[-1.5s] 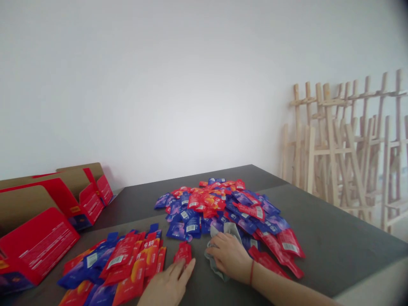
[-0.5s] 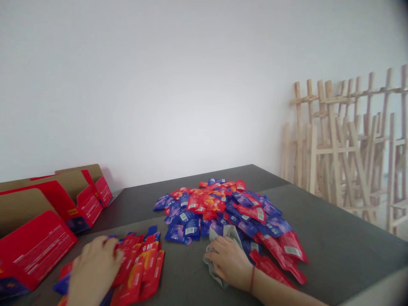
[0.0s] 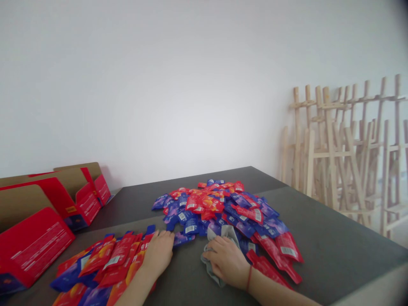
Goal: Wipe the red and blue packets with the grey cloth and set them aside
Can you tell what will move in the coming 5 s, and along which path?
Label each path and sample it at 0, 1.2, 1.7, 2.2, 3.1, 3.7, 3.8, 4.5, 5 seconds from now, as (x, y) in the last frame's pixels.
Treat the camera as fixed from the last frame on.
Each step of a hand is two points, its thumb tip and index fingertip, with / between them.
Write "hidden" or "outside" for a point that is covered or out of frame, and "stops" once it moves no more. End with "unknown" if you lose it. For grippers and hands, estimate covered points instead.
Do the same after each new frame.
grey cloth: (218, 253) (200, 270) (206, 251) (210, 255) (206, 259) (206, 254) (204, 257) (204, 269) (216, 257)
blue packet: (177, 240) (187, 261) (188, 270) (180, 269) (123, 232) stops
blue packet: (191, 226) (191, 226) (191, 226) (191, 226) (191, 228) (188, 270) (192, 287) (193, 269) (196, 283)
left hand: (164, 247)/(173, 238) (183, 269)/(182, 281) (181, 285)/(186, 291) (163, 273)/(166, 277) (193, 236)/(187, 234) (177, 263)/(183, 270) (182, 268)/(185, 280) (180, 276)/(186, 283) (184, 280)/(186, 295)
right hand: (211, 263)/(203, 259) (191, 297)/(186, 285) (201, 244)/(196, 240) (201, 257)/(196, 253) (199, 261)/(194, 257) (204, 252)/(196, 247) (200, 262)/(193, 255) (191, 300)/(188, 290) (205, 263)/(203, 263)

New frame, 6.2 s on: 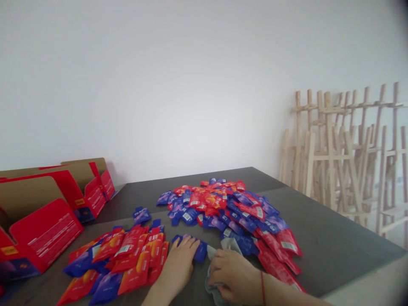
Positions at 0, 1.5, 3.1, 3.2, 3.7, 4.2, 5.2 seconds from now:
grey cloth: (219, 265) (215, 258) (210, 255) (209, 254) (210, 253) (211, 255) (221, 265)
blue packet: (194, 249) (195, 269) hidden (129, 234) (123, 241) stops
blue packet: (189, 217) (189, 217) (189, 217) (189, 217) (188, 214) (194, 232) (205, 270)
left hand: (185, 262)/(199, 242) (189, 287)/(185, 263) unknown
right hand: (217, 288)/(209, 286) (209, 259)/(201, 255) (204, 260)/(199, 257) (204, 261)/(199, 258) (205, 261)/(200, 258) (205, 260)/(199, 257) (213, 268)/(205, 266)

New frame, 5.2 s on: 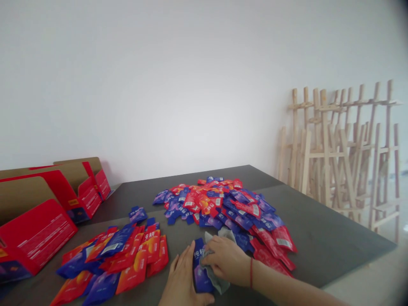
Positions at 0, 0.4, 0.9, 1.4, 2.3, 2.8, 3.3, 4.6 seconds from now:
grey cloth: (217, 263) (206, 257) (208, 249) (224, 261) (219, 270) (220, 261) (216, 264) (209, 261)
blue packet: (201, 269) (197, 270) (205, 273) (204, 267) (201, 268) (194, 254) (195, 267) (194, 266)
left hand: (202, 300)/(194, 246) (205, 297)/(192, 245) (204, 301)/(192, 246) (201, 301)/(194, 247) (200, 298)/(198, 251) (188, 259)/(191, 275) (189, 290)/(193, 284) (196, 295)/(193, 246)
right hand: (209, 266)/(201, 265) (200, 290)/(198, 285) (202, 248)/(202, 247) (222, 281)/(212, 278) (212, 282)/(206, 275) (217, 261)/(206, 254) (209, 268)/(199, 262) (206, 294)/(199, 290)

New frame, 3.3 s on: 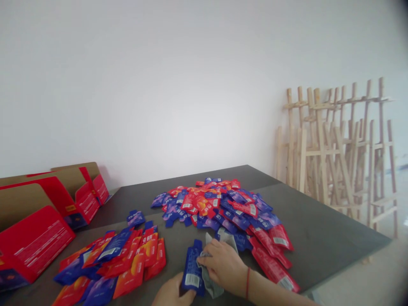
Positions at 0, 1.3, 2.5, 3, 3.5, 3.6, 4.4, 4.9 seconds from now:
blue packet: (193, 269) (193, 269) (198, 269) (196, 269) (197, 268) (197, 268) (194, 265) (191, 257)
left hand: (187, 292)/(192, 286) (194, 297)/(192, 248) (197, 300)/(187, 242) (195, 297)/(188, 243) (195, 299)/(191, 245) (194, 299)/(191, 246) (193, 298)/(195, 244) (178, 280)/(192, 260)
right hand: (207, 270)/(198, 264) (204, 296)/(198, 292) (212, 276)/(203, 273) (205, 275)/(199, 266) (206, 273)/(200, 266) (203, 267)/(199, 259) (200, 278)/(199, 269) (213, 267)/(204, 264)

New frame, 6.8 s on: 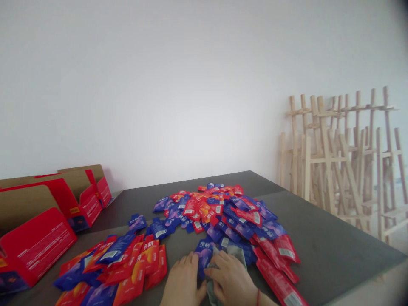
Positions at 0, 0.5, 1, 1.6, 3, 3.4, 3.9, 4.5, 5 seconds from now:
grey cloth: (221, 272) (219, 267) (218, 270) (216, 272) (210, 272) (207, 279) (221, 274) (219, 262) (210, 264)
blue packet: (204, 255) (202, 258) (199, 274) (197, 281) (196, 288) (195, 284) (199, 285) (196, 277) (195, 280)
left hand: (198, 279)/(198, 257) (200, 279)/(197, 252) (194, 273)/(190, 253) (193, 266)/(192, 270) (189, 265)/(192, 272) stops
right hand: (214, 284)/(204, 277) (215, 266)/(207, 262) (210, 271)/(204, 267) (207, 291)/(199, 285) (200, 280)/(198, 274) outside (212, 285)/(206, 278) (203, 298)/(201, 286) (197, 275)/(198, 268)

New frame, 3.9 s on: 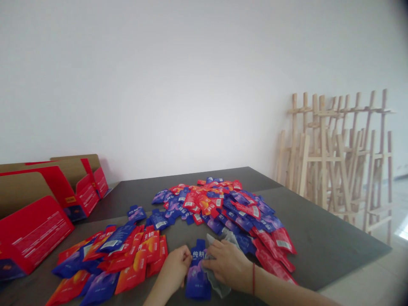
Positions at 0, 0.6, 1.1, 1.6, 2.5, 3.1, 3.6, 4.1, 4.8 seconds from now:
grey cloth: (220, 263) (218, 252) (209, 254) (214, 261) (215, 257) (216, 261) (210, 253) stops
blue packet: (198, 273) (195, 266) (194, 268) (195, 267) (194, 267) (194, 265) (178, 259) (129, 245) (146, 253)
left hand: (189, 255)/(190, 262) (188, 255)/(190, 262) (186, 255)/(189, 260) (187, 255)/(189, 261) (186, 254)/(188, 261) (185, 254)/(187, 260) (169, 245)/(171, 252) (138, 231)/(143, 221) (189, 216)/(182, 210)
right hand: (212, 273)/(205, 267) (203, 285)/(200, 274) (197, 264)/(198, 257) (202, 298)/(200, 292) (203, 287)/(201, 279) (203, 301)/(201, 295) (204, 253)/(202, 250) stops

